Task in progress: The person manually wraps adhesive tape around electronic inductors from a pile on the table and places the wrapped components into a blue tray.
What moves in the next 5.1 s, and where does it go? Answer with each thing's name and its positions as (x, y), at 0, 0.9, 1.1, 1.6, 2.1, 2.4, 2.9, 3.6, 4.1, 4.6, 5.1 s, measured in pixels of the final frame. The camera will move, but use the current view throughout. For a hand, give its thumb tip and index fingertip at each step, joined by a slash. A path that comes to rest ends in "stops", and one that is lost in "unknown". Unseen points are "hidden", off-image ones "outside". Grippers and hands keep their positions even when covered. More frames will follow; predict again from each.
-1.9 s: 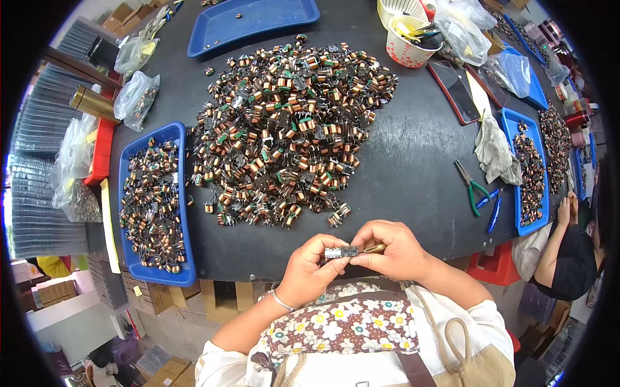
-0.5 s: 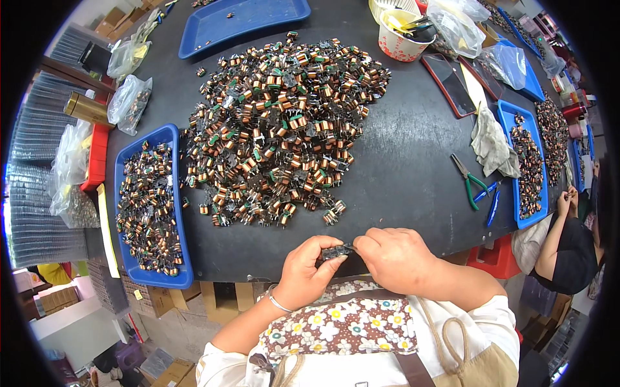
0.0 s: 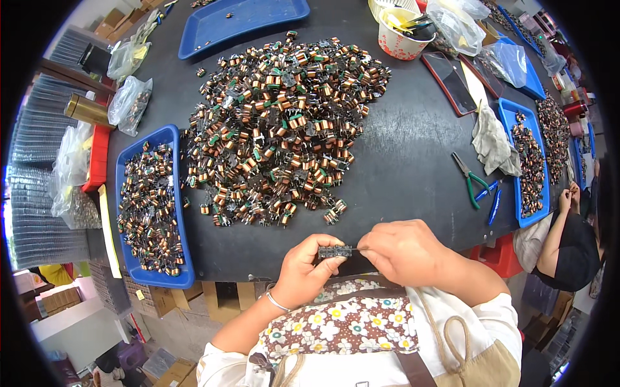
brass-coloured metal tweezers: (356, 250) (354, 251) (350, 252) (354, 214) (359, 229) (342, 222) (364, 230) (365, 216) (356, 228) (354, 178) (372, 234)
bunch of copper coil inductors: (334, 252) (329, 268) (330, 268) (316, 266) (324, 257) (318, 253) (322, 253) (323, 271) (319, 248) (320, 245) (326, 241)
copper coil inductor: (339, 206) (339, 206) (339, 206) (341, 206) (335, 240) (328, 242) (329, 246) hidden hidden hidden hidden
copper coil inductor: (330, 217) (330, 217) (330, 217) (330, 217) (330, 217) (331, 218) (344, 232) hidden hidden hidden hidden
left hand: (340, 258)/(340, 245) (327, 242)/(342, 248) (328, 244)/(341, 247) (307, 240)/(330, 245) (331, 248)/(334, 230) (324, 247)/(322, 237) (324, 250)/(323, 238) (318, 247)/(336, 249) (332, 249)/(331, 232) (329, 248)/(325, 237) (335, 245)/(330, 233)
right hand: (371, 257)/(367, 248) (358, 253)/(353, 248) (359, 255)/(353, 250) (355, 219)/(351, 207) (343, 246)/(342, 236) (343, 224)/(331, 213) (349, 240)/(342, 224) (347, 224)/(350, 214) (339, 245)/(350, 233) (350, 177)/(344, 163) (365, 238)/(353, 221)

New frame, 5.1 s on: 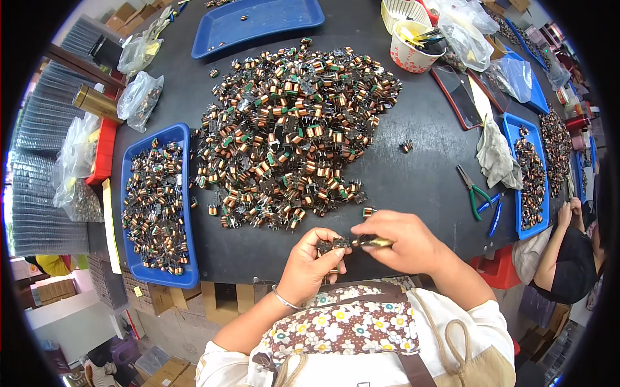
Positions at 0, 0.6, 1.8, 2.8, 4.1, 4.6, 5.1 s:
brass-coloured metal tweezers: (378, 242) (389, 232) (375, 244) (375, 197) hidden (414, 109) (400, 223)
bunch of copper coil inductors: (332, 247) (340, 255) (337, 260) (139, 203) hidden hidden hidden
bunch of copper coil inductors: hidden hidden hidden (359, 189) (341, 240) (349, 243) (355, 253)
left hand: (341, 251)/(337, 239) (349, 260)/(351, 248) (348, 251)/(353, 241) (148, 199)/(132, 188) (339, 247)/(344, 230) (351, 251)/(356, 234) (353, 258)/(358, 243)
right hand: (371, 246)/(361, 228) (370, 246)/(363, 225) (358, 259)/(351, 241) (363, 202)/(371, 186) (406, 80)/(403, 79) (401, 107)/(395, 104) (392, 227)/(387, 212)

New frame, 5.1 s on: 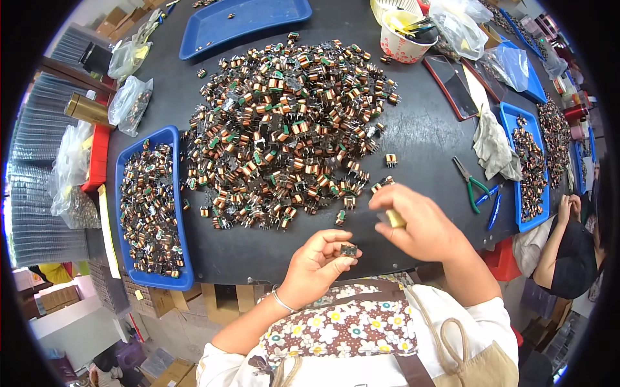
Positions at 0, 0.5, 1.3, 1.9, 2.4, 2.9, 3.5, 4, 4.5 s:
brass-coloured metal tweezers: (394, 219) (368, 258) (398, 220) (416, 195) (397, 228) (400, 239) (393, 244) (390, 247) (366, 258)
bunch of copper coil inductors: (349, 251) (351, 258) (354, 265) hidden hidden (342, 249) (349, 251) (344, 260) (346, 268)
left hand: (347, 256)/(351, 240) (348, 262)/(354, 246) (349, 267)/(359, 257) (340, 227)/(337, 211) (350, 241)/(357, 226) (348, 251)/(351, 236) (356, 258)/(356, 244) (344, 250)/(360, 238) (345, 253)/(359, 252)
right hand: (386, 223)/(380, 208) (370, 263)/(368, 255) (374, 264)/(374, 260) (413, 201)/(413, 190) (389, 232)/(384, 220) (381, 248)/(377, 229) (376, 254)/(375, 239) (380, 250)/(377, 242) (370, 263)/(369, 254)

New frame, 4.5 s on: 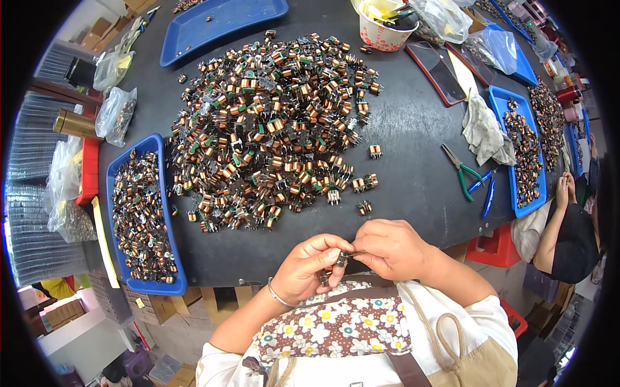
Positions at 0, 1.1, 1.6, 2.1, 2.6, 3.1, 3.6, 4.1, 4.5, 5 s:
brass-coloured metal tweezers: (355, 253) hidden hidden (383, 220) (373, 232) (374, 204) (380, 224) (376, 248) (385, 225) (374, 243)
bunch of copper coil inductors: (335, 265) (326, 262) (335, 255) (333, 246) (333, 247) (329, 244) (330, 253) (335, 270) (332, 261) (335, 261)
copper coil inductor: (364, 208) (366, 208) (344, 236) (341, 242) hidden hidden hidden hidden hidden hidden
copper coil inductor: (371, 181) (371, 181) (371, 181) (362, 222) (342, 235) hidden hidden hidden hidden hidden
copper coil inductor: (358, 185) (358, 185) (358, 185) (358, 185) (358, 185) (361, 200) (358, 228) hidden hidden hidden
left hand: (333, 249)/(347, 248) (321, 239)/(333, 243) (341, 241)/(348, 231) (343, 248)/(346, 234) (343, 242)/(342, 232) (341, 248)/(338, 235) (337, 255)/(340, 242) (333, 250)/(346, 249) (330, 245)/(338, 240) (335, 245)/(344, 241)
right hand: (360, 258)/(358, 250) (371, 217)/(381, 210) (369, 220)/(367, 216) (371, 227)/(368, 208) (354, 237)/(354, 229) (365, 204)/(363, 190) (362, 237)/(359, 222) (360, 260)/(356, 247) (364, 236)/(364, 218) (358, 254)/(357, 239)

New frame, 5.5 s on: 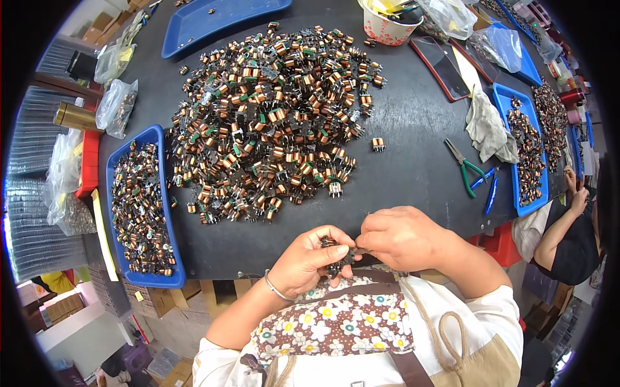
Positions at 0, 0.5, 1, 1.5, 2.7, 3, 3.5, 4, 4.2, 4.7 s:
brass-coloured metal tweezers: (361, 251) (361, 251) (396, 153) (387, 191) (390, 205) (394, 218) (375, 212) (360, 233) (358, 237) (354, 241)
bunch of copper coil inductors: (338, 259) (338, 258) (188, 234) hidden hidden hidden hidden hidden hidden hidden
copper coil inductor: (378, 144) (378, 144) (378, 144) (363, 185) (330, 234) (334, 236) hidden hidden hidden hidden
bunch of copper coil inductors: hidden hidden hidden hidden (381, 196) (368, 221) (338, 237) (336, 240) stops
left hand: (343, 245)/(348, 243) (344, 247)/(347, 245) (175, 225)/(178, 218) (156, 215)/(149, 200) (332, 240)/(334, 230) (342, 242)/(341, 226) (347, 242)/(345, 227) (345, 245)/(342, 229) (344, 246)/(343, 232) (342, 248)/(344, 236)
right hand: (372, 250)/(369, 246) (375, 250)/(371, 247) (391, 160)/(386, 149) (372, 194)/(360, 175) (385, 205)/(383, 190) (376, 224)/(366, 210) (369, 216)/(364, 201) (367, 238)/(363, 228) (370, 243)/(364, 235) (372, 247)/(369, 242)

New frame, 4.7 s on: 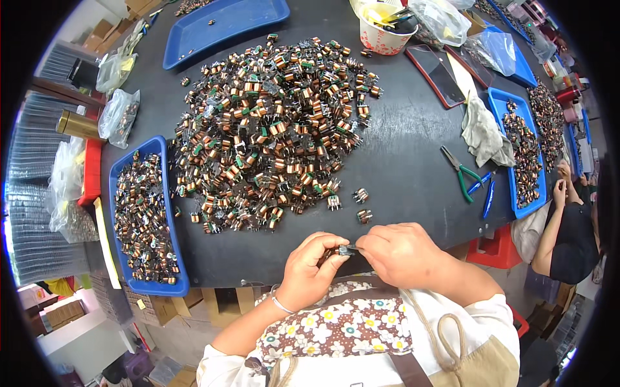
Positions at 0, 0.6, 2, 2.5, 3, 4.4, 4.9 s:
brass-coloured metal tweezers: (354, 248) hidden (355, 246) (366, 235) (376, 225) (362, 231) (342, 187)
bunch of copper coil inductors: (338, 252) (339, 249) (340, 259) (338, 267) (317, 270) (326, 247) (323, 246)
left hand: (342, 256)/(345, 244) (343, 256)/(344, 242) (337, 256)/(345, 245) (333, 255)/(343, 255) (322, 244)/(332, 245) (339, 251)/(334, 241) (332, 248)/(327, 237)
right hand: (371, 253)/(369, 249) (364, 256)/(366, 244) (361, 250)/(357, 243) (362, 256)/(355, 251) (368, 230)/(370, 219) (349, 242)/(342, 234) (336, 194)/(331, 184)

